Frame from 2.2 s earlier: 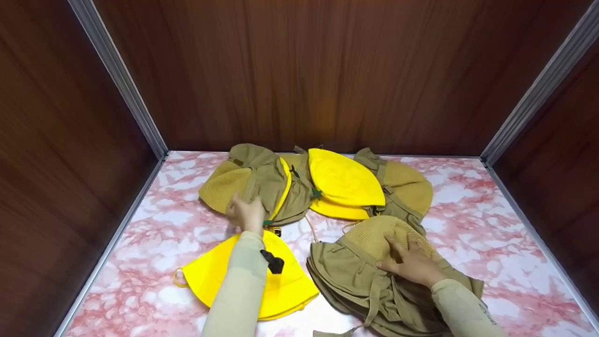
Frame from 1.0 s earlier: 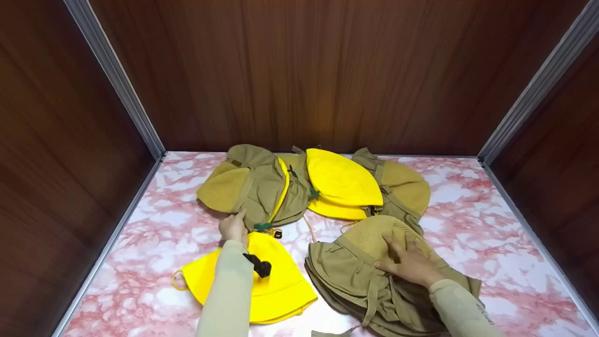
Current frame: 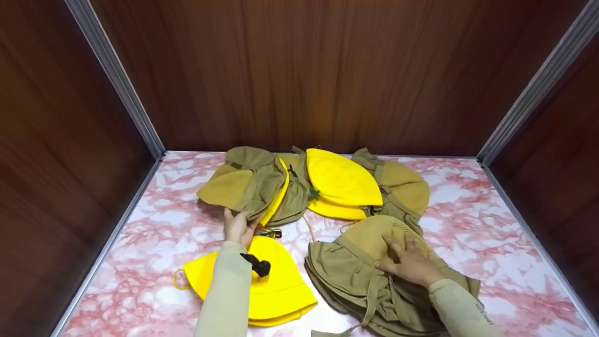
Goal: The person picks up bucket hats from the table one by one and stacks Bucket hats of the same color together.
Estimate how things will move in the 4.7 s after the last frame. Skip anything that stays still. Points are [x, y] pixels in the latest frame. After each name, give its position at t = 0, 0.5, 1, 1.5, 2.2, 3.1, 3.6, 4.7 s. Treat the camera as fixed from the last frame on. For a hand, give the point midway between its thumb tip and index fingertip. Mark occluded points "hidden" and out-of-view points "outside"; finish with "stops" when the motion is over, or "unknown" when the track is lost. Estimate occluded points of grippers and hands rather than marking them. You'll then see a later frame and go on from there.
khaki bucket hat with knit crown: [241, 183] [243, 184] [254, 178] [272, 173] [323, 186] [354, 208] [355, 199] [354, 199]
left hand: [244, 203] [249, 200] [256, 188] [273, 183] [312, 198] [330, 220] [305, 203] [315, 207]
right hand: [385, 245] [385, 244] [385, 244] [388, 243] [387, 212] [399, 213] [395, 214] [369, 235]

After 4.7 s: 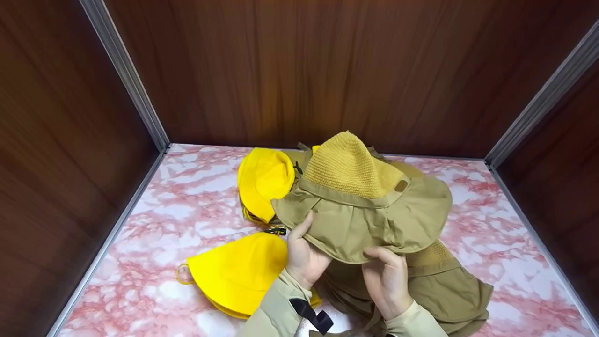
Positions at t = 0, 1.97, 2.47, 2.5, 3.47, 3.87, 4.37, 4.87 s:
khaki bucket hat with knit crown: [363, 199] [400, 237] [408, 252] [408, 253] [405, 265] [399, 267] stops
left hand: [324, 206] [323, 209] [330, 228] [330, 229] [332, 229] [359, 223] [381, 236] [381, 240]
right hand: [377, 236] [473, 234] [488, 248] [488, 249] [484, 266] [444, 240] [402, 233] [398, 236]

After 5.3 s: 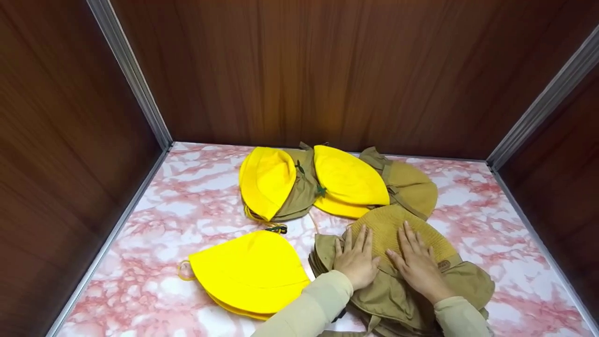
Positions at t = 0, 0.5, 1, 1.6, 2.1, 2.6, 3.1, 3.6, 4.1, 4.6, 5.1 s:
yellow bucket hat with green sprout: [268, 182] [268, 182] [268, 182] [268, 182] [268, 182] [268, 177] [267, 169] [268, 162] [300, 170] [331, 190] [334, 192]

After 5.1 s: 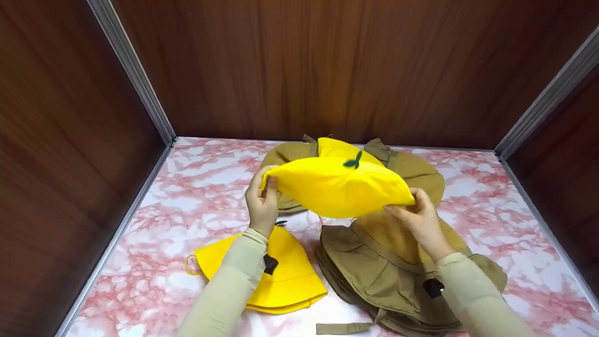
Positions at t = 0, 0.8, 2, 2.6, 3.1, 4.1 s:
yellow bucket hat with green sprout: [339, 186] [340, 177] [319, 186] [322, 195] [331, 198] [336, 186]
right hand: [398, 197] [403, 198] [385, 204] [387, 204] [391, 206] [396, 200]

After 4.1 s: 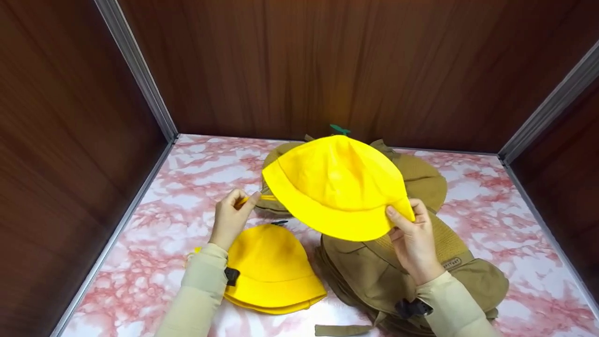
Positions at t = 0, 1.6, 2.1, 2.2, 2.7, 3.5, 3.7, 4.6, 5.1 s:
yellow bucket hat with green sprout: [339, 188] [315, 213] [296, 240] [294, 245] [271, 257] [265, 266] [264, 268] [266, 263] [266, 263]
left hand: [258, 197] [252, 193] [251, 219] [251, 227] [232, 237] [228, 245] stops
right hand: [398, 203] [380, 220] [359, 234] [353, 239] [331, 255] [319, 270] [319, 271] [373, 198] [395, 191]

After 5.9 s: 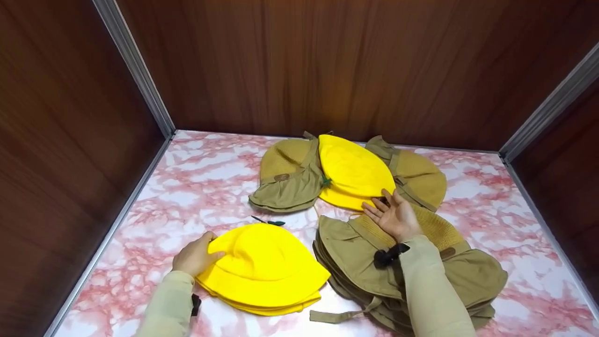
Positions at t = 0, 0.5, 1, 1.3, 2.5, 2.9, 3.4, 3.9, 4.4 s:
yellow bucket hat with green sprout: [356, 168] [355, 166] [356, 166] [355, 167] [331, 193] [324, 194] [332, 207] [339, 216] [345, 209]
left hand: [226, 243] [225, 243] [257, 226] [293, 226] [342, 203] [332, 200] [323, 218] [320, 227] [312, 218]
right hand: [393, 189] [392, 189] [390, 190] [388, 187] [342, 222] [356, 220] [365, 201] [369, 200] [375, 200]

